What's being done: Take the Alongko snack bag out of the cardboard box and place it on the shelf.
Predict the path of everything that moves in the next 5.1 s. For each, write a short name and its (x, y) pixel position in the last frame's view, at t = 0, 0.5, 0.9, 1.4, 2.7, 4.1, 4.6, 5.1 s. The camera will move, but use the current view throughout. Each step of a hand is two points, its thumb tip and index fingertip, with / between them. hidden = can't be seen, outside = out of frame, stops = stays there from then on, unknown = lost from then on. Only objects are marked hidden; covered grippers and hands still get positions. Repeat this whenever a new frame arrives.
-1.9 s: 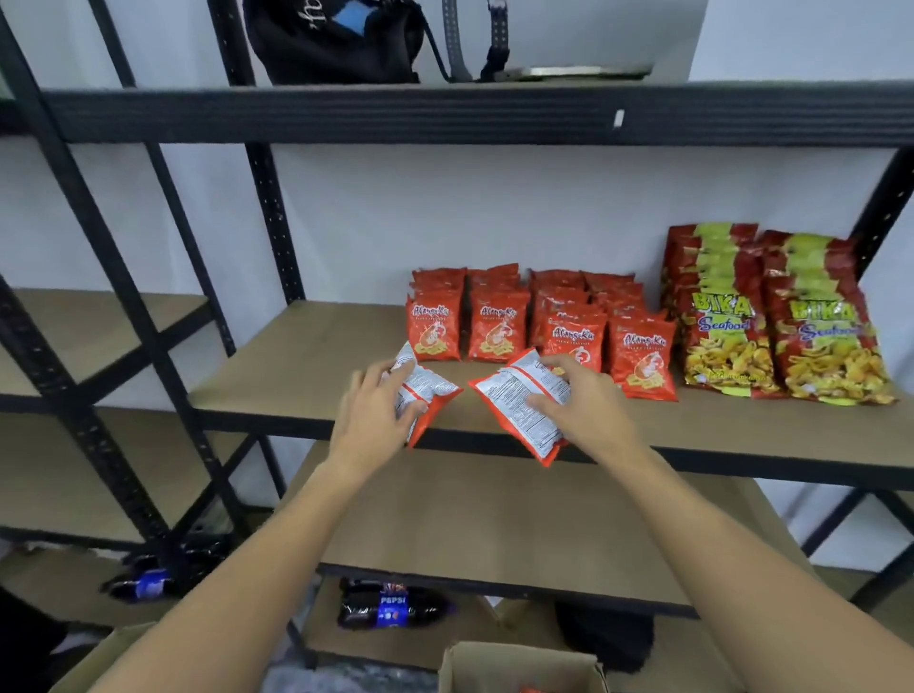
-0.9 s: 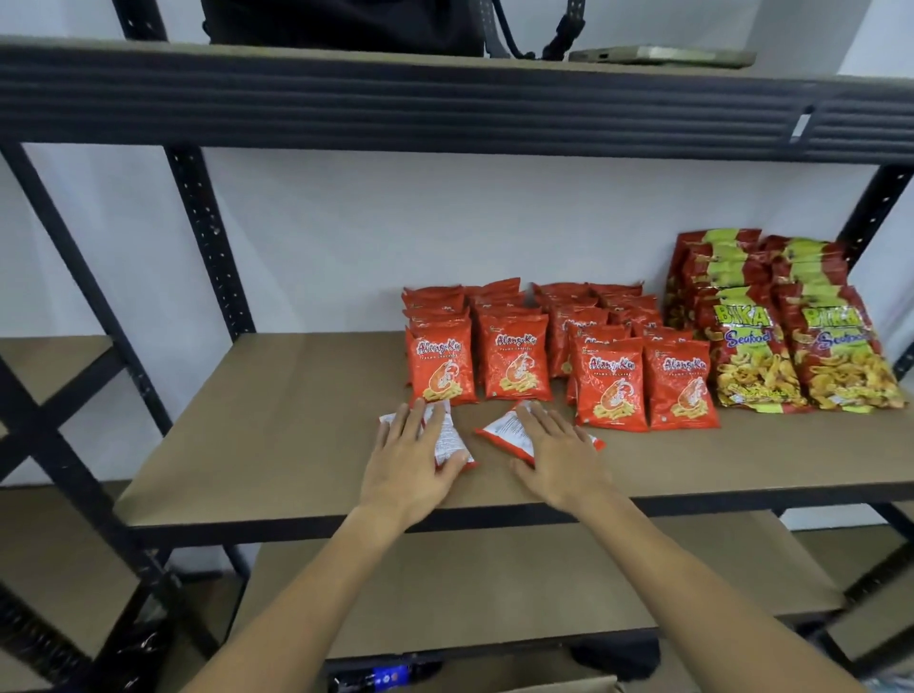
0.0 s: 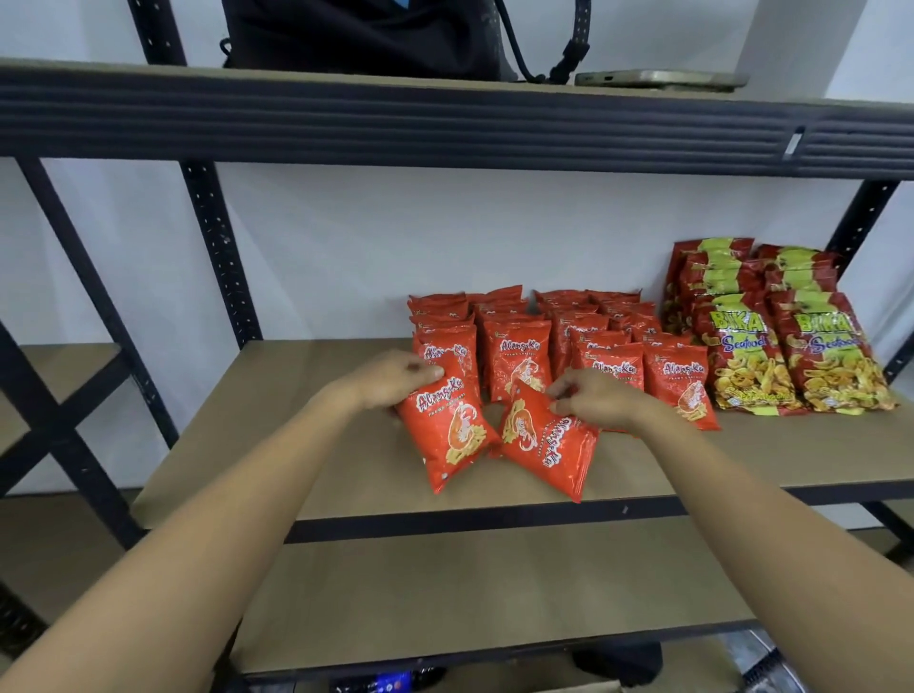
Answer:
red Alongko snack bag: (447, 426) (430, 447) (435, 448) (428, 453) (440, 435) (452, 388) (455, 383) (460, 388)
red Alongko snack bag: (547, 437) (545, 444) (525, 459) (540, 458) (532, 441) (520, 384) stops
left hand: (443, 370)/(437, 380) (462, 427)/(436, 408) (458, 451)/(447, 409) (420, 406)/(417, 402) (466, 458)/(451, 383) (474, 412)/(456, 347) (481, 411)/(460, 347) (484, 415)/(465, 344)
right hand: (548, 406)/(545, 397) (504, 429)/(528, 395) (525, 478)/(499, 435) (580, 428)/(592, 444) (526, 459)/(523, 389) (522, 404)/(518, 340) (526, 400)/(521, 338) (532, 394)/(519, 338)

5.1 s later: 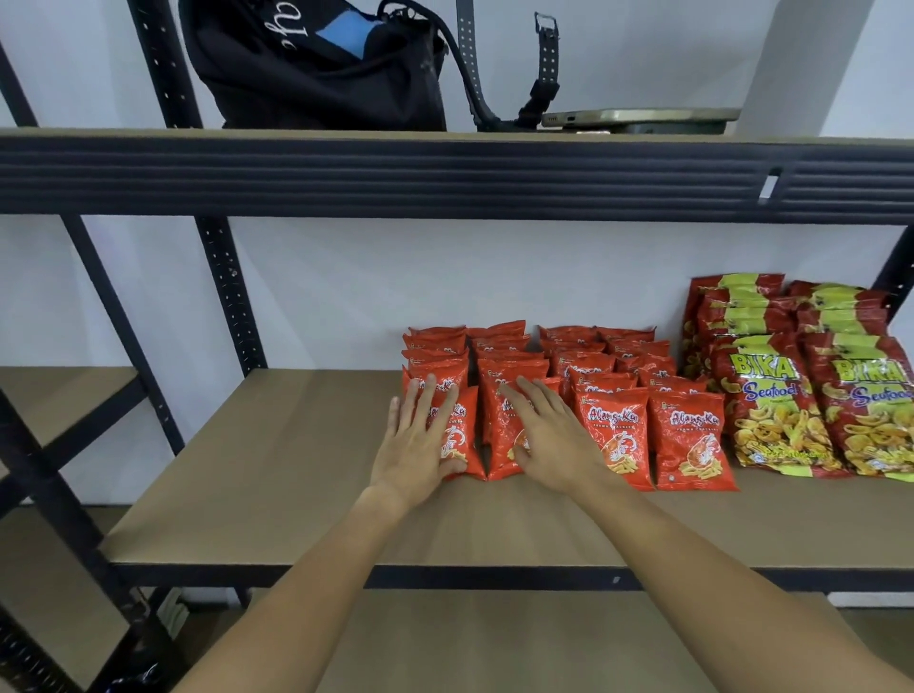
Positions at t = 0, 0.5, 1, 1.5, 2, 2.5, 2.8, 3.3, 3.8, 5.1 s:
left hand: (467, 460)/(450, 384) (467, 450)/(453, 380) (471, 446)/(465, 393) (537, 533)/(530, 484) outside outside outside outside outside outside
right hand: (519, 440)/(507, 380) (520, 462)/(510, 404) (527, 456)/(526, 414) (608, 528)/(593, 484) outside outside outside outside outside outside

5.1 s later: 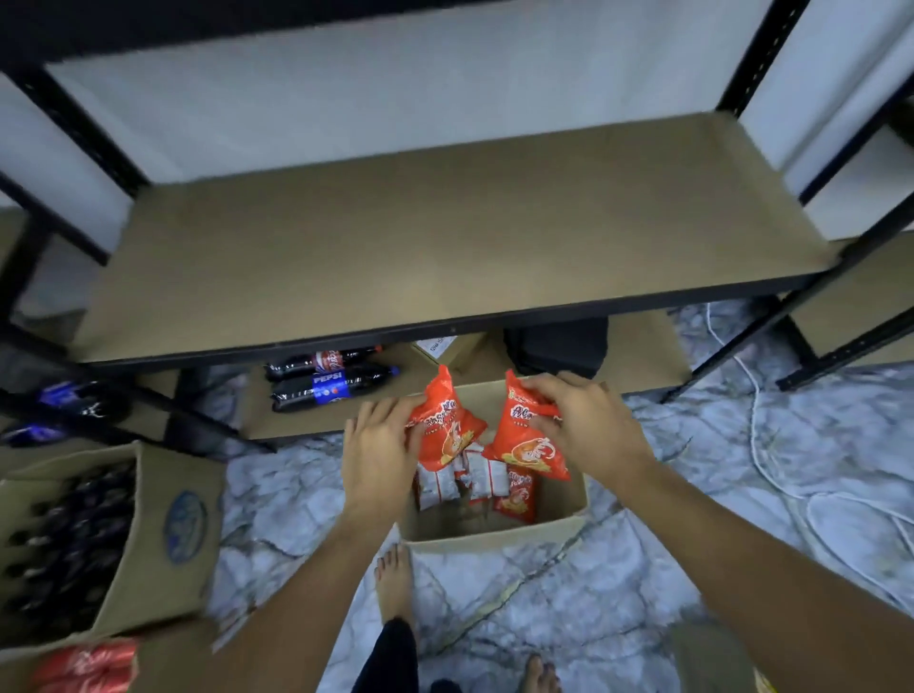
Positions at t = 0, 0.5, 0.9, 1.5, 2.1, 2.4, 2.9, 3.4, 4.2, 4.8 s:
red Alongko snack bag: (444, 421) (276, 277) outside outside outside outside outside outside outside outside
red Alongko snack bag: (527, 429) (459, 242) outside outside outside outside outside outside outside outside
left hand: (418, 429)/(420, 402) (193, 273)/(197, 213) outside outside outside outside outside outside outside outside
right hand: (529, 420)/(525, 377) (462, 211)/(426, 102) unknown

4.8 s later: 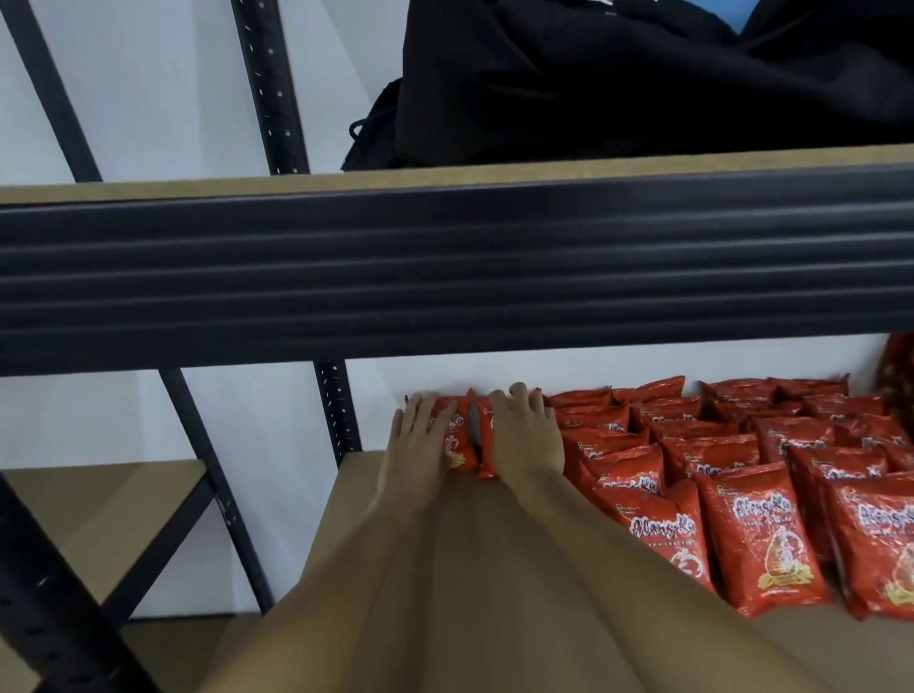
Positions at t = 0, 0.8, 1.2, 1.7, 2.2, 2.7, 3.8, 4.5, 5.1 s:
left hand: (448, 459)/(449, 407) (466, 458)/(460, 411) (497, 463)/(483, 425) (768, 590)/(732, 535) outside outside outside outside outside
right hand: (497, 432)/(496, 389) (504, 444)/(497, 406) (561, 455)/(553, 416) (894, 599)/(845, 537) outside outside outside outside outside

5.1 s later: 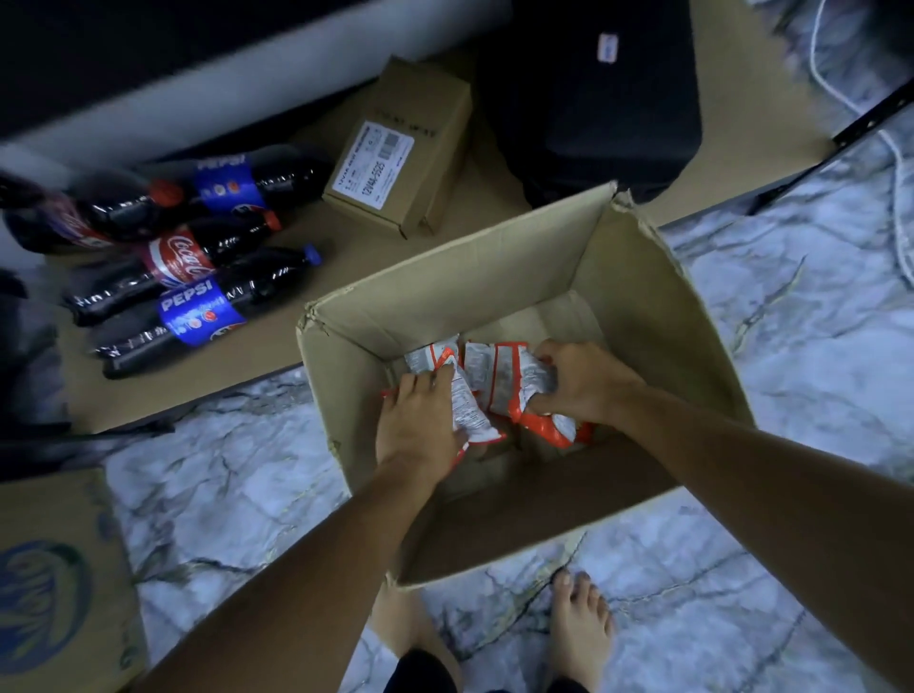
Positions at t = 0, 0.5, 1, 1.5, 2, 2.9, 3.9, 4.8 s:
red Alongko snack bag: (454, 406) (469, 394) hidden hidden hidden hidden hidden hidden
red Alongko snack bag: (540, 393) (818, 220) hidden hidden hidden hidden hidden hidden
left hand: (469, 420)/(445, 353) (507, 423)/(360, 233) unknown
right hand: (526, 408)/(535, 355) (766, 220)/(758, 88) unknown

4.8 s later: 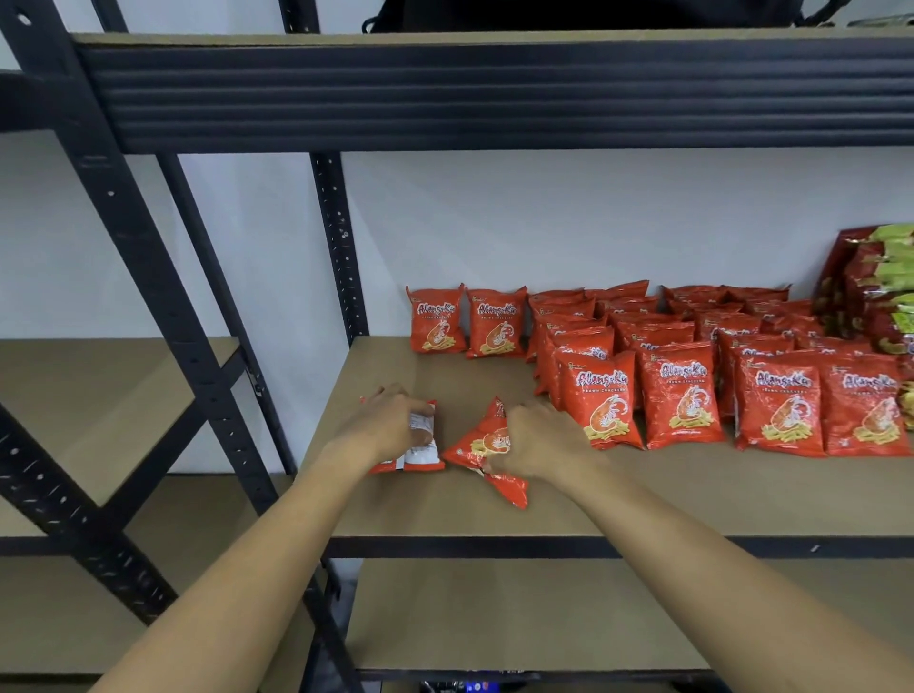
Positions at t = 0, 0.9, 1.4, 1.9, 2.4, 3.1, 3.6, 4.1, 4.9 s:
red Alongko snack bag: (408, 439) (414, 431) (416, 429) (416, 426) (422, 393) (424, 376) (422, 398) (406, 400) (442, 336)
red Alongko snack bag: (488, 451) (492, 341) (489, 345) (491, 346) stops
left hand: (431, 434)/(434, 408) (428, 422)/(434, 423) (427, 419)/(434, 406) (432, 412)/(434, 398) (432, 398)/(419, 392) (435, 353)/(420, 343) (411, 391)/(438, 375) (424, 395)/(417, 366) (457, 346)/(424, 314)
right hand: (486, 464)/(510, 425) (500, 354)/(492, 310) (496, 340)/(491, 307) (498, 361)/(492, 318) (471, 424)/(490, 391) (477, 420)/(495, 380) stops

